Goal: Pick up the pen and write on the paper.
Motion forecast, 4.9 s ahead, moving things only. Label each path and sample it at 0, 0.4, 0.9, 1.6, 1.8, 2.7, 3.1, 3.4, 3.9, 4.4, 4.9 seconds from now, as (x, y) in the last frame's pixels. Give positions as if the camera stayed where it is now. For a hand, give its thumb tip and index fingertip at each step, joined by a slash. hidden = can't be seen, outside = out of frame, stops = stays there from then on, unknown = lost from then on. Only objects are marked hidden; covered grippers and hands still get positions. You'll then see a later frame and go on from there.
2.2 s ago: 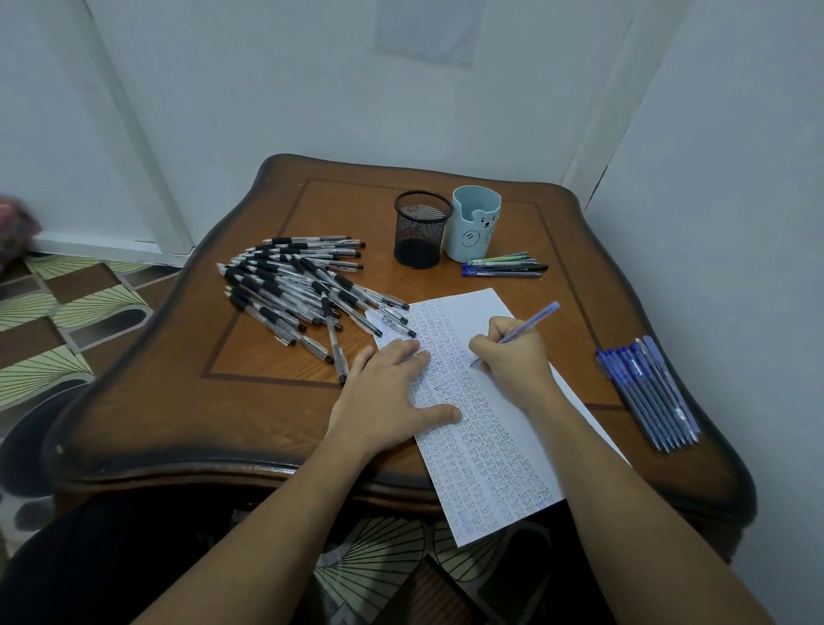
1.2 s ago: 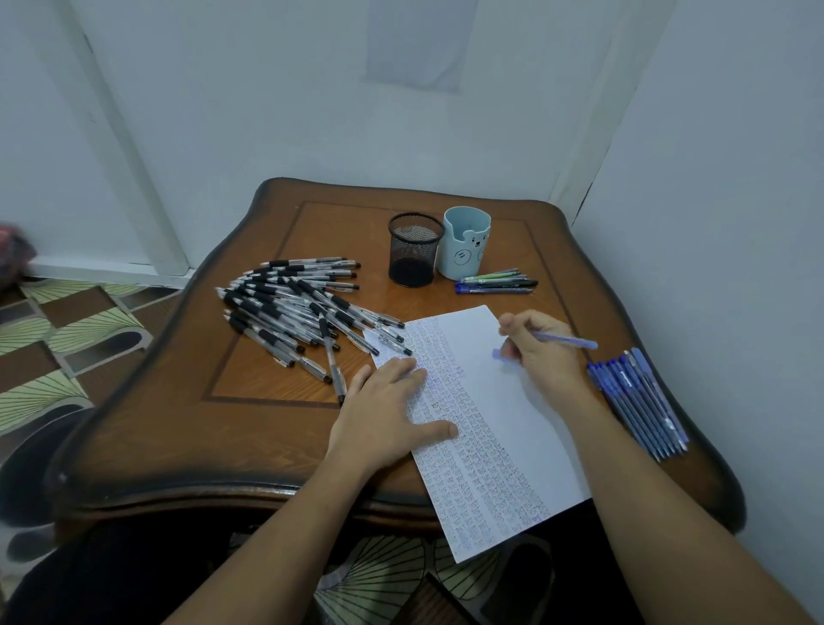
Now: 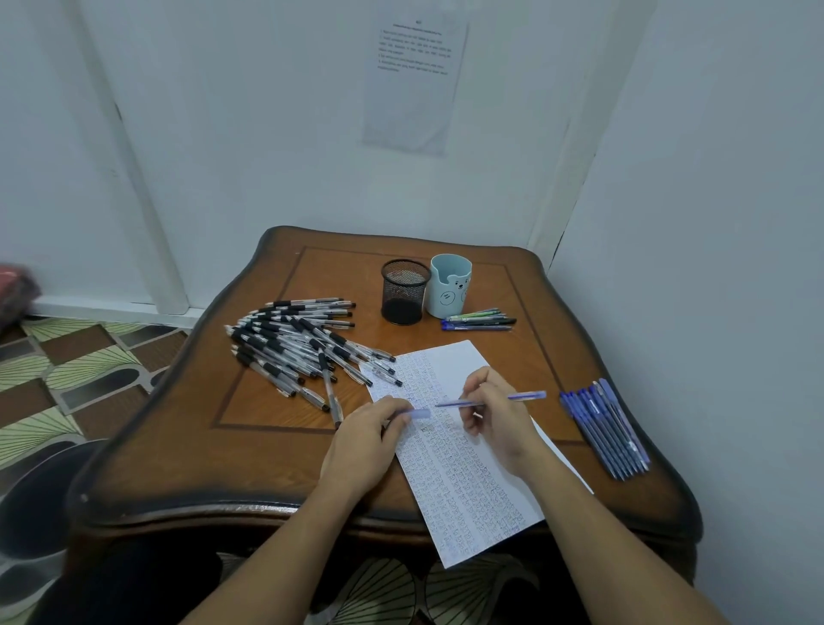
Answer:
light blue ballpoint pen: (492, 399) (464, 410) (451, 401) (314, 386) (197, 381) hidden hidden hidden hidden hidden hidden
translucent blue pen cap: (418, 414) (419, 415) (412, 404) (289, 380) (165, 375) hidden hidden hidden hidden hidden hidden
blue and grey click pen: (476, 327) (476, 327) (476, 327) (476, 327) (476, 327) (476, 327) (476, 327) (476, 327) (471, 332) (490, 321) (514, 346)
left hand: (409, 411)/(415, 410) (409, 413)/(417, 413) (398, 404)/(406, 399) (285, 384)/(289, 362) (144, 393)/(138, 366) (150, 365)/(144, 333) (386, 355)/(391, 333) (430, 393)/(428, 369) (432, 406)/(424, 383) (438, 422)/(423, 396) (436, 447)/(418, 389)
right hand: (470, 400)/(465, 397) (432, 419)/(435, 414) (432, 402)/(429, 400) (340, 394)/(330, 394) (225, 389)/(216, 391) (201, 352)/(193, 328) (426, 341)/(422, 325) (496, 339)/(482, 322) (485, 332)/(480, 336) (493, 284)/(484, 338) (506, 318)/(477, 342)

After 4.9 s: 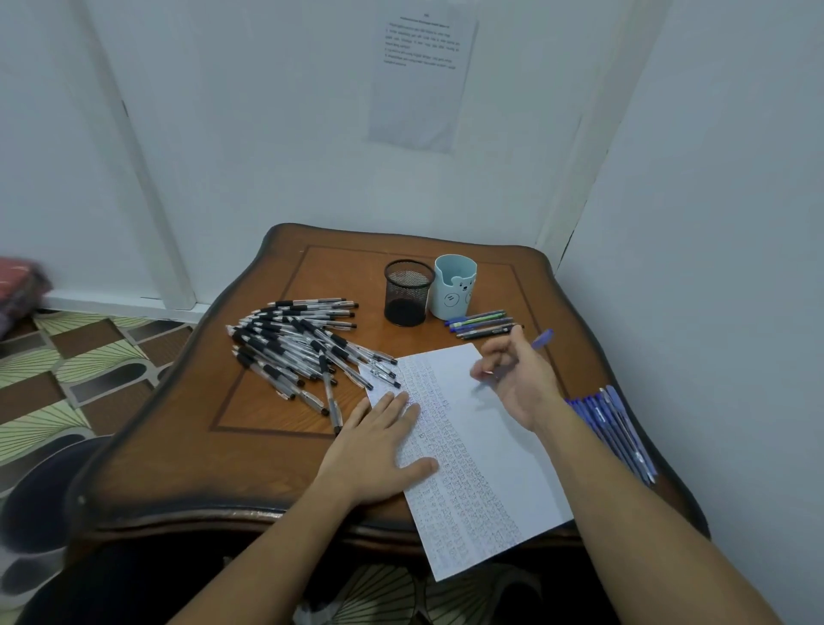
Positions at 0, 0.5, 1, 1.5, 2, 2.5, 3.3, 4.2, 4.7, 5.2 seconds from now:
blue and grey click pen: (518, 354) (493, 380) stops
right hand: (510, 325)/(479, 349) (453, 384)/(468, 391) (455, 394)/(470, 400) (453, 394)/(468, 400) (457, 391)/(475, 400) stops

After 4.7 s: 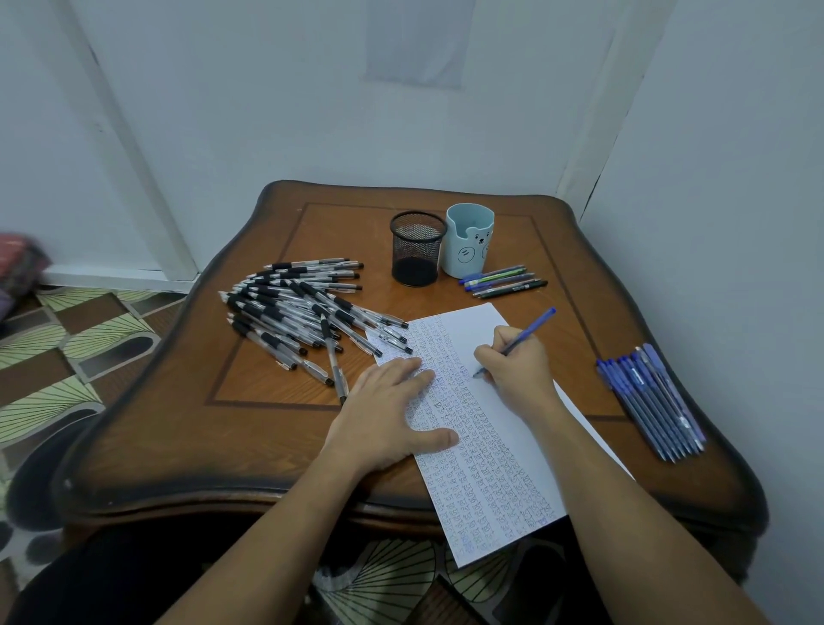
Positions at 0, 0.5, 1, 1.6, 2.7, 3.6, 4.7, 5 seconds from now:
blue and grey click pen: (516, 341) (514, 341) (518, 347) (510, 344) (510, 343) (536, 328) (718, 401) (706, 405)
right hand: (480, 354)/(501, 360) (482, 353)/(501, 360) (476, 333)/(487, 346) (474, 359)/(494, 363) (474, 360)/(498, 361) (537, 302)/(512, 307) (677, 374)/(671, 390) (677, 380)/(656, 375)

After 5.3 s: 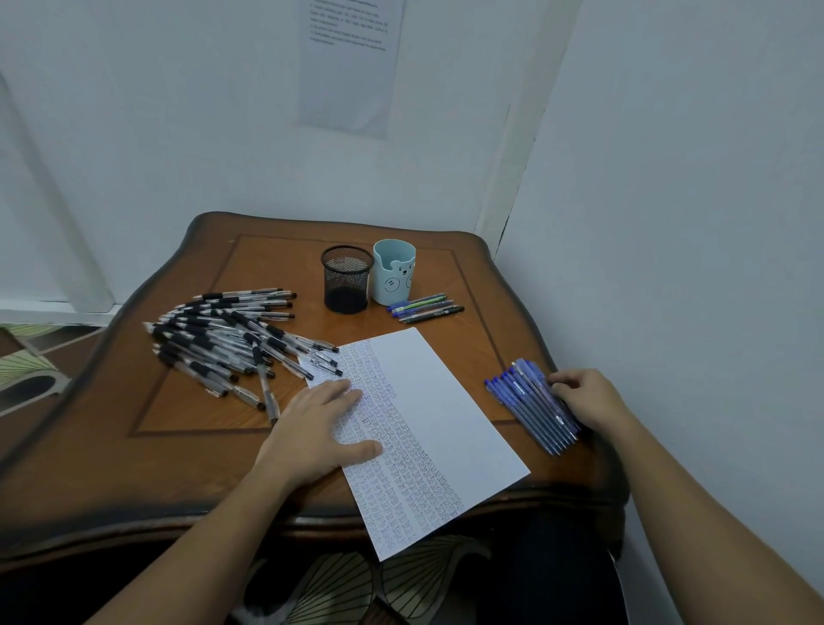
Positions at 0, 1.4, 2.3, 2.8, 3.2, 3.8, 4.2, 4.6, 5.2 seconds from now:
blue and grey click pen: (558, 398) (525, 379) stops
black pen: (434, 314) (426, 336) (432, 363) (427, 363) (428, 363) (429, 363) (442, 355) (410, 365) (383, 360)
left hand: (381, 444)/(360, 383) (381, 442)/(361, 382) (379, 439)/(362, 383) (379, 440)/(362, 384) (379, 439)/(362, 384) (379, 440)/(363, 383) (381, 440)/(363, 384) (381, 440)/(362, 384) (343, 405)/(334, 361)
right hand: (556, 383)/(551, 378) (440, 312)/(423, 299) (394, 377)/(408, 383) (393, 381)/(409, 386) (393, 380)/(413, 385) (395, 381)/(414, 384) (406, 363)/(417, 375) (407, 346)/(395, 359) (367, 354)/(364, 354)

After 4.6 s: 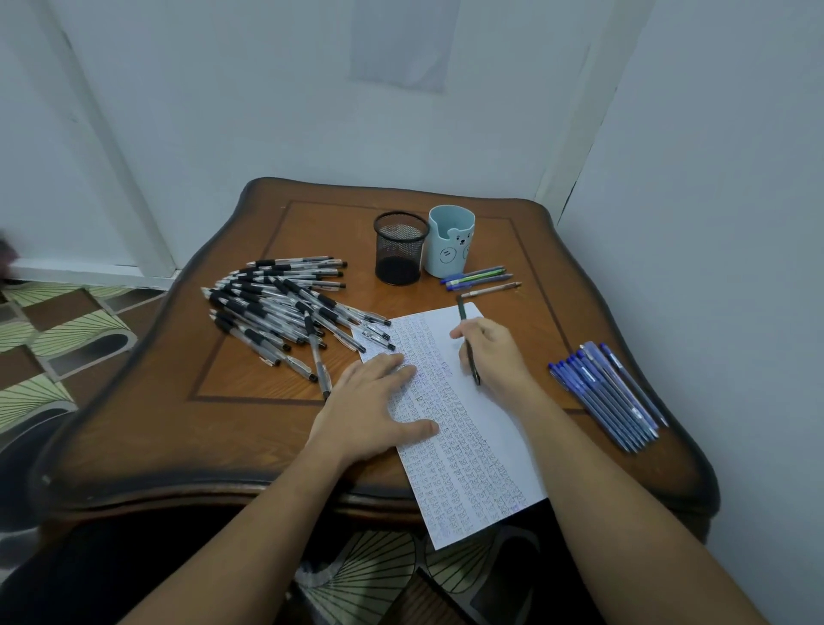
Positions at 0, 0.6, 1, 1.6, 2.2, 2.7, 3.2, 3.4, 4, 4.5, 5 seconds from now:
black pen: (469, 343) (441, 336) (237, 333) outside hidden hidden hidden hidden hidden hidden hidden
white pen: (489, 290) (489, 290) (489, 290) (489, 290) (489, 290) (489, 290) (483, 307) (509, 279) (510, 325) (495, 343) (491, 343)
left hand: (439, 423)/(416, 360) (399, 382)/(389, 335) (155, 369)/(138, 321) outside (203, 316)/(187, 274) (415, 351)/(407, 308) (432, 394)/(421, 351) (427, 390)/(422, 347) (437, 400)/(422, 349) stops
right hand: (466, 322)/(451, 335) (424, 329)/(419, 328) (221, 332)/(217, 322) outside/(7, 354) (242, 310)/(234, 277) (478, 311)/(467, 291) (491, 303)/(488, 304) (500, 277)/(502, 276) (465, 319)/(484, 335) (453, 357)/(476, 363) (453, 357)/(476, 361)

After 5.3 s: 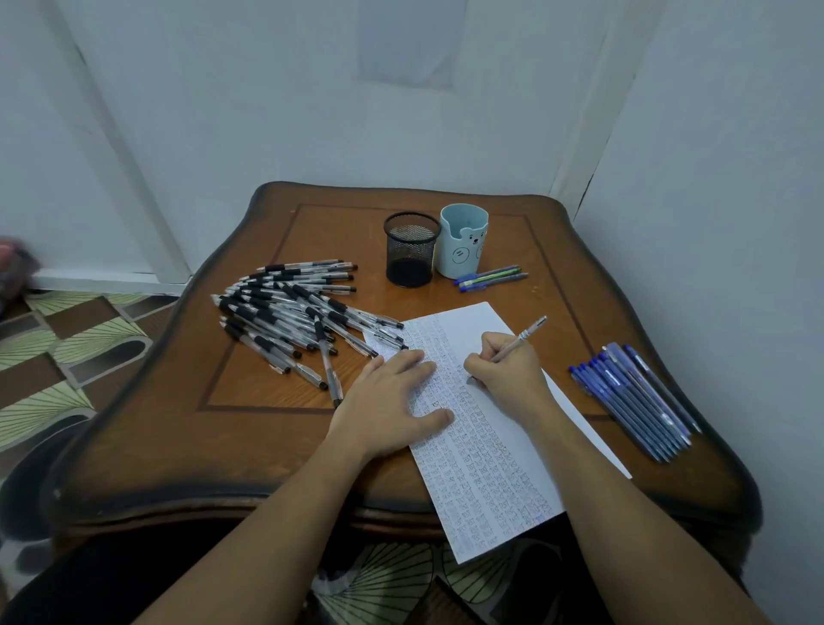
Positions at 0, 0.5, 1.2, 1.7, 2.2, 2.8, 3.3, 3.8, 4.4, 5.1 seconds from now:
white pen: (510, 347) (510, 345) (511, 325) (467, 332) (376, 310) (34, 379) hidden hidden hidden hidden
left hand: (452, 409)/(436, 356) (454, 410)/(437, 357) (452, 411)/(437, 356) (454, 406)/(438, 356) (310, 356)/(304, 311) outside (42, 381)/(31, 338) (364, 326)/(359, 287) (440, 380)/(425, 344) (437, 381)/(423, 342)
right hand: (470, 361)/(491, 367) (472, 364)/(497, 368) (481, 316)/(484, 343) (461, 335)/(454, 318) (373, 318)/(361, 308) outside/(11, 375) (84, 345)/(81, 318) (400, 304)/(398, 272) (501, 299)/(486, 280) (493, 282)/(482, 284)

